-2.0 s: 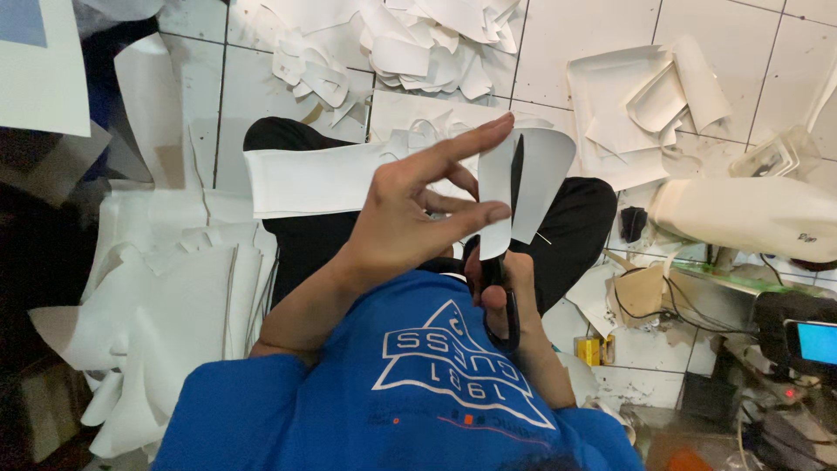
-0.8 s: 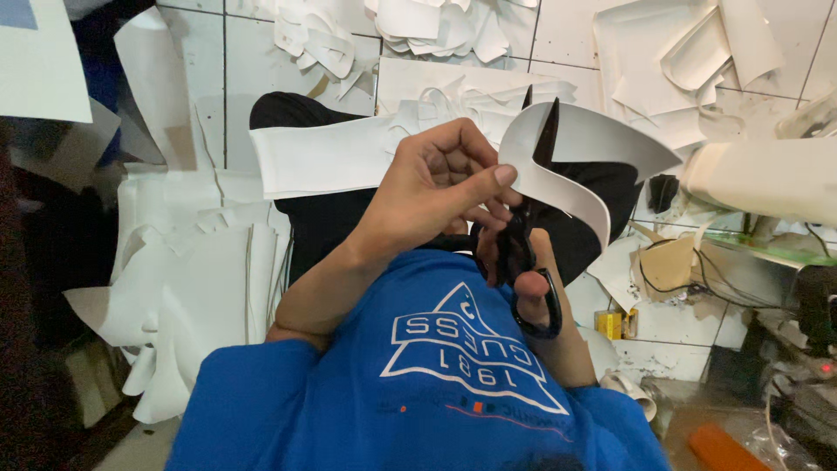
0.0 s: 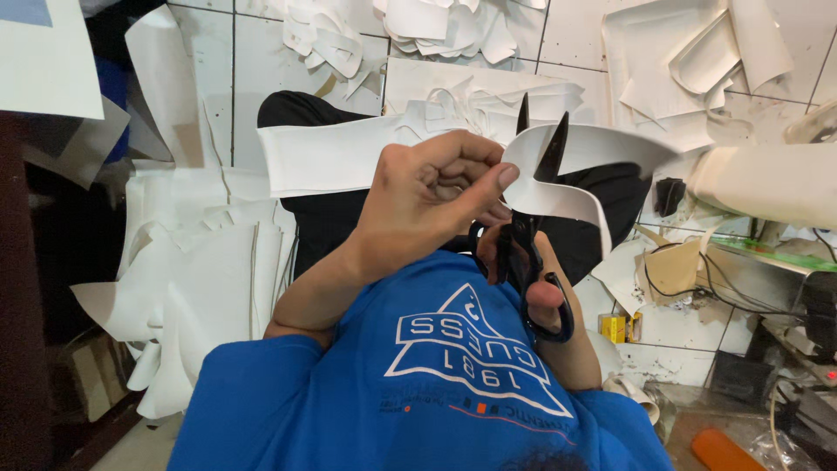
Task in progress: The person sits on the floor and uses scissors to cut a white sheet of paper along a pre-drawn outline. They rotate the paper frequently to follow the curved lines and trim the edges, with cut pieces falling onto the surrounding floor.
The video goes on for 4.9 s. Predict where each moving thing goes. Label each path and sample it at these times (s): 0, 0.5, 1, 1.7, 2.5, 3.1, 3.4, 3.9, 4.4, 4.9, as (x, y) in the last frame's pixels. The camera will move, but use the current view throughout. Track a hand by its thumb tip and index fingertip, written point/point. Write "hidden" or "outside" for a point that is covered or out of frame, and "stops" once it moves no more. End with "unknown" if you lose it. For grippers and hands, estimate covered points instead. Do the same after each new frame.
large black scissors: (526, 220) (529, 228) (528, 222) (526, 228) (532, 228) (524, 239) (526, 240) (527, 244) (528, 236) (528, 237)
curved white paper cutout: (543, 170) (545, 176) (531, 171) (539, 174) (549, 159) (553, 160) (557, 161) (550, 163) (553, 163) (559, 160)
left hand: (512, 186)/(507, 181) (515, 188)/(512, 188) (517, 192)/(498, 186) (508, 169)/(495, 172) (499, 167)/(460, 123) (503, 180)/(523, 134) (511, 187)/(525, 124) (514, 188)/(520, 126) (523, 193)/(517, 130) (527, 193)/(520, 130)
right hand: (558, 308)/(488, 263) (553, 311)/(498, 273) (555, 308)/(497, 277) (574, 300)/(491, 254) (598, 304)/(514, 286) (597, 313)/(491, 253) (597, 314)/(491, 256) (589, 326)/(508, 297) (560, 327)/(492, 262) (536, 316)/(497, 292)

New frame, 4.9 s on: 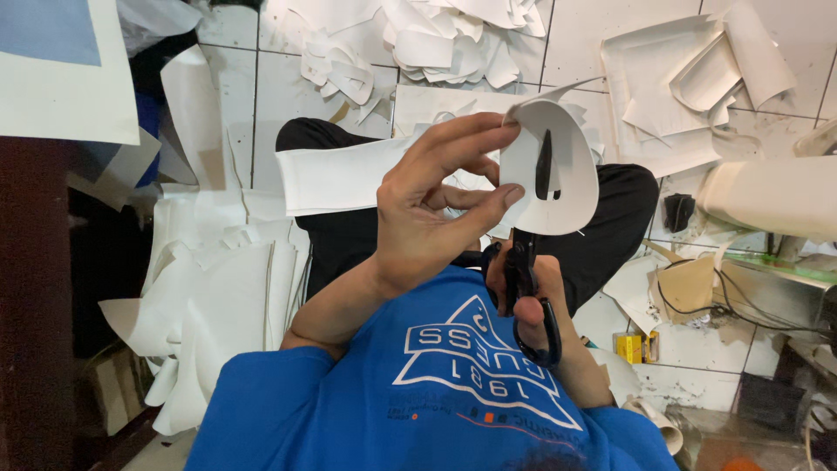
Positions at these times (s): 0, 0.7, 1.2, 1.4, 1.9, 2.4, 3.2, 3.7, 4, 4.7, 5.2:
large black scissors: (524, 246) (515, 242) (515, 239) (517, 246) (518, 247) (519, 243) (528, 218) (524, 223) (524, 227) (547, 172) (568, 195)
curved white paper cutout: (543, 170) (538, 179) (532, 167) (534, 178) (532, 176) (531, 172) (509, 191) (469, 187) (457, 178) (454, 193) (381, 111)
left hand: (516, 201)/(505, 144) (507, 180)/(467, 118) (506, 185)/(497, 134) (513, 196)/(507, 149) (512, 196)/(500, 148) (512, 193)/(502, 144) (493, 208)/(509, 161) (451, 194)/(488, 161) (438, 184)/(467, 145) (475, 208)/(474, 194) (386, 120)/(388, 118)
right hand: (532, 319)/(499, 301) (519, 316)/(493, 288) (520, 308)/(495, 274) (525, 310)/(487, 261) (510, 302)/(496, 279) (503, 290)/(496, 275) (525, 290)/(507, 278) (532, 294)/(529, 290) (514, 275)/(528, 283) (488, 202)/(515, 199) (545, 220)/(552, 216)

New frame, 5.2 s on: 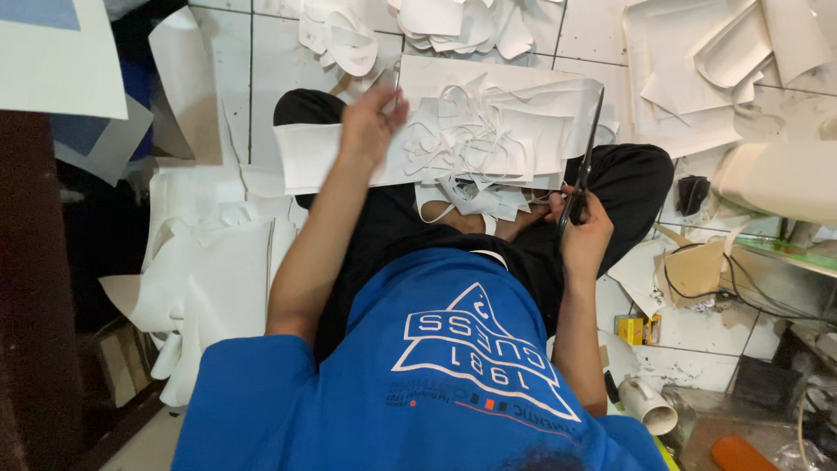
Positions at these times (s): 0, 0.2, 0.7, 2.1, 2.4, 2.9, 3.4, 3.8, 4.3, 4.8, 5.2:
large black scissors: (582, 177) (604, 188) (582, 120) (660, 238) (628, 237) (549, 273) (607, 210) (565, 228) (526, 271) stops
white sheet with pencil outlines: hidden hidden hidden (510, 204) (482, 203) (417, 174) (450, 204) (434, 186) (442, 184) (451, 203) (452, 207)
heap of thin paper trimmings: (455, 133) (455, 133) (471, 144) (478, 259) (478, 259) (478, 259) (478, 259) (478, 259) hidden hidden hidden
left hand: (390, 92)/(392, 89) (462, 136)/(452, 111) (531, 184)/(538, 131) (510, 233)/(530, 226) (492, 241)/(485, 206) (483, 212)/(458, 168) (505, 257)/(478, 213) (490, 236)/(482, 207) (500, 236)/(488, 206) (506, 245)/(492, 212) (508, 252)/(492, 217)
right hand: (556, 202)/(564, 198) (573, 211)/(593, 223) (542, 158)/(585, 156) (579, 243)/(603, 248) (568, 266)/(578, 234) (528, 324)/(519, 268) (531, 239)/(558, 228) (548, 279)/(527, 228) (509, 324)/(497, 271) (514, 338)/(496, 274) (513, 354)/(496, 285)

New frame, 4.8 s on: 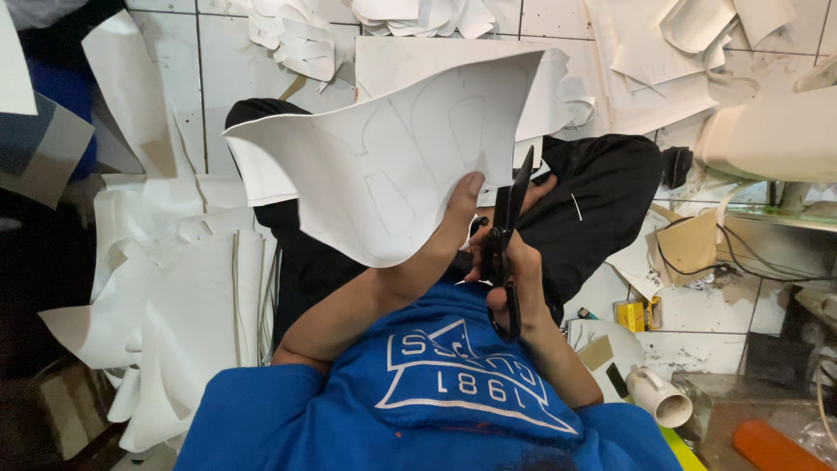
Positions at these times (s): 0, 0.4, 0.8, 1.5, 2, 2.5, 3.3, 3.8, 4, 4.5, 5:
large black scissors: (504, 229) (503, 233) (506, 238) (507, 234) (504, 233) (516, 231) (520, 237) (529, 233) (527, 231) stops
white sheet with pencil outlines: (405, 157) (408, 162) (413, 163) (420, 158) (418, 145) (437, 173) (438, 180) (443, 189) (447, 180) (437, 170) (446, 159)
left hand: (474, 200)/(455, 164) (479, 208)/(456, 170) (482, 211)/(455, 171) (495, 201)/(462, 157) (494, 196)/(457, 150) (506, 215)/(472, 179) (514, 221)/(488, 194) (522, 229)/(485, 202) (511, 231)/(475, 184) (523, 209)/(472, 167) (471, 228)/(464, 188)
right hand: (497, 314)/(472, 249) (498, 331)/(474, 261) (511, 337)/(472, 269) (498, 316)/(482, 283) (488, 310)/(483, 285) (508, 308)/(482, 268) (515, 308)/(488, 278) (525, 302)/(494, 272) (520, 300)/(495, 277) (523, 296)/(482, 271) (521, 304)/(484, 274)

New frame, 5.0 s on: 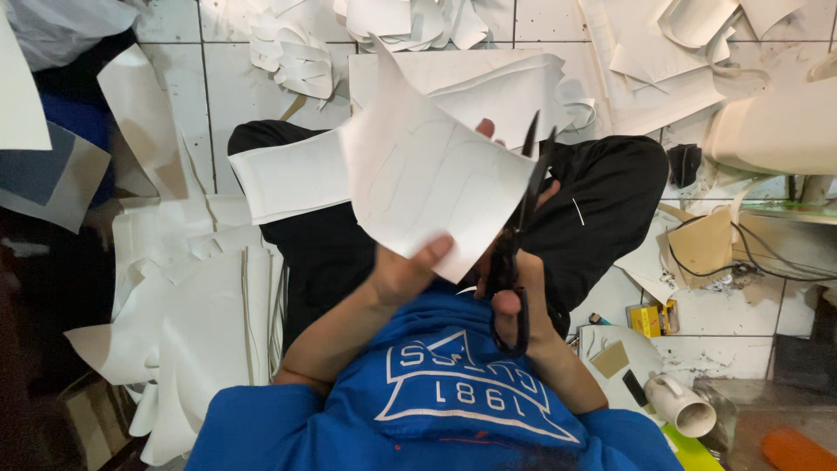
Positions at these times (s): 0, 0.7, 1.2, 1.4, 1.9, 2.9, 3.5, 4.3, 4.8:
large black scissors: (513, 235) (510, 232) (506, 248) (506, 253) (508, 257) (518, 255) (514, 249) (512, 247) (501, 245)
white sheet with pencil outlines: (429, 173) (416, 165) (406, 148) (404, 144) (410, 137) (460, 118) (485, 135) (486, 135) (468, 150)
left hand: (457, 240)/(449, 200) (486, 221)/(453, 180) (444, 207)/(441, 173) (435, 205)/(439, 170) (435, 203)/(438, 147) (436, 165)/(291, 45) (479, 225)/(448, 147) (460, 172)/(435, 104) (492, 214)/(467, 154)
right hand: (509, 316)/(478, 285) (504, 327)/(480, 281) (498, 336)/(484, 302) (503, 338)/(489, 308) (503, 341)/(494, 317) (525, 332)/(498, 310) (522, 333)/(481, 284) (519, 329)/(490, 298) (509, 328)/(471, 275)

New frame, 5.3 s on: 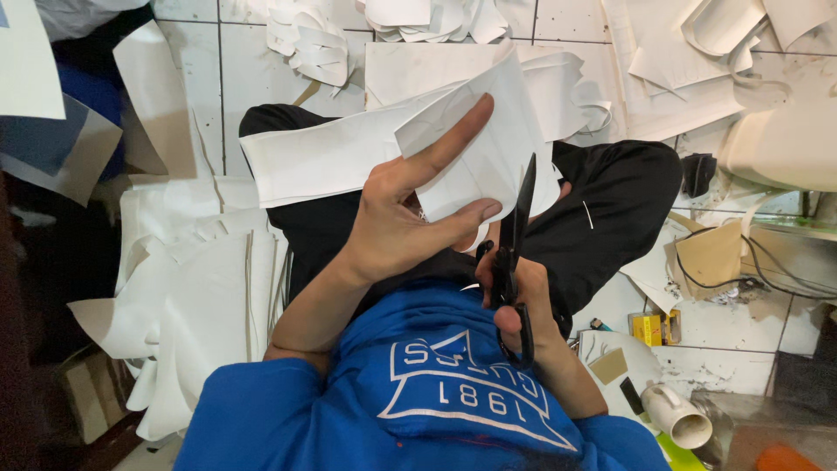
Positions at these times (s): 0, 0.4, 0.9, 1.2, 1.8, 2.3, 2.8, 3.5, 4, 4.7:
large black scissors: (509, 251) (507, 258) (507, 256) (508, 251) (506, 244) (510, 243) (571, 201) (524, 186) (497, 228) (497, 230)
white sheet with pencil outlines: (481, 150) (485, 154) (480, 159) (488, 176) (471, 175) (478, 186) (454, 246) (430, 119) (453, 134) (456, 129)
left hand: (497, 214)/(485, 118) (486, 222)/(491, 107) (486, 224)/(496, 97) (494, 239)/(512, 120) (492, 234)/(501, 109) (499, 241)/(512, 121) (458, 268)/(500, 146) (462, 154)/(434, 118) (487, 175)/(461, 140) (492, 175)/(470, 130)
right hand: (513, 330)/(486, 297) (509, 334)/(494, 308) (502, 331)/(495, 311) (507, 324)/(486, 289) (501, 309)/(493, 296) (501, 299)/(497, 290) (533, 270)/(511, 231) (521, 232)/(484, 189) (490, 298)/(473, 245) (496, 297)/(483, 277)

